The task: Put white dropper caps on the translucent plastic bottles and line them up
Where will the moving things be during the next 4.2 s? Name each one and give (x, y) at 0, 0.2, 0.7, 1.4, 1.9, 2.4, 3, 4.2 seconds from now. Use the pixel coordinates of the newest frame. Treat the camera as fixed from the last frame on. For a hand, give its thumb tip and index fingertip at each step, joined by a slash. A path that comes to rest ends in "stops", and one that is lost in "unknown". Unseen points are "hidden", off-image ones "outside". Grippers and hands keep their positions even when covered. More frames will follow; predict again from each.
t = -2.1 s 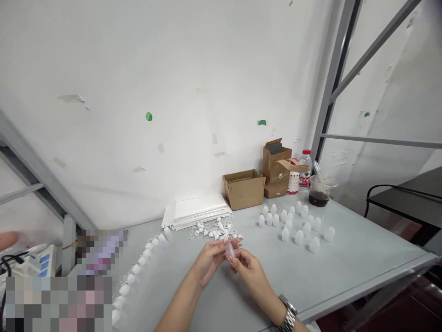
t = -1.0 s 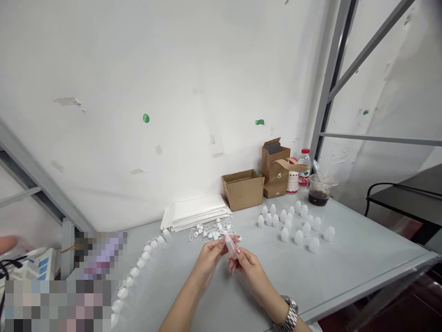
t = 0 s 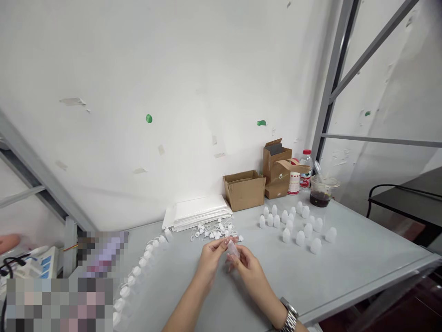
translucent plastic bottle: (233, 251) (233, 248) (234, 252) (232, 252) (231, 250) (240, 237) (239, 240) (231, 248)
left hand: (229, 238)/(234, 238) (226, 236)/(236, 238) (232, 241)/(239, 240) (229, 240)/(237, 238) (225, 237)/(235, 236) (214, 230)/(215, 229) (222, 242)/(224, 239) (224, 236)/(229, 237)
right hand: (230, 252)/(228, 251) (234, 249)/(228, 260) (232, 251)/(231, 262) (235, 250)/(229, 262) (235, 249)/(229, 263) (241, 244)/(236, 247) (240, 245)/(235, 249) (236, 249)/(231, 260)

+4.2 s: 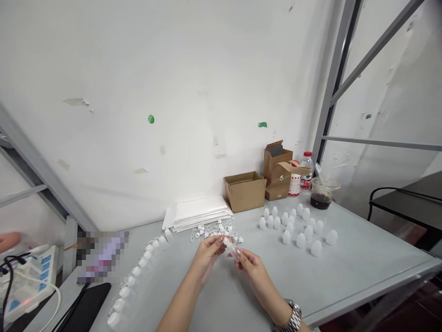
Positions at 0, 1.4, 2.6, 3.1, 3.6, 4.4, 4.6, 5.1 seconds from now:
left hand: (224, 237)/(230, 239) (227, 240)/(223, 243) (226, 239)/(222, 241) (226, 238)/(223, 242) (225, 238)/(220, 243) (228, 241)/(226, 250) (224, 235)/(228, 234) (226, 239)/(229, 233)
right hand: (236, 250)/(231, 261) (237, 250)/(234, 262) (237, 247)/(229, 263) (238, 245)/(232, 259) (235, 250)/(232, 254) (239, 248)/(241, 251) (238, 247)/(236, 256) (231, 254)/(231, 255)

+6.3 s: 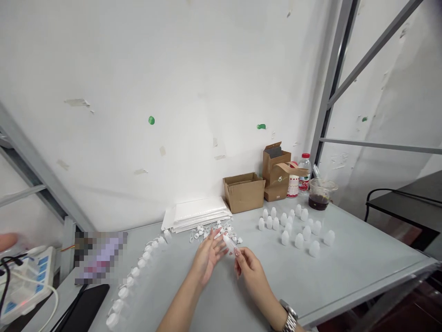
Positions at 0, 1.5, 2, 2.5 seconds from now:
translucent plastic bottle: (230, 245) (225, 253) (228, 250) (227, 253)
white dropper cap: (225, 238) (220, 246) stops
left hand: (215, 230)/(223, 228) (217, 233)/(219, 233) (216, 233)/(219, 234) (218, 237)/(220, 239)
right hand: (236, 250)/(233, 257) (230, 256)/(233, 268) (230, 254)/(232, 264) (229, 256)/(234, 269)

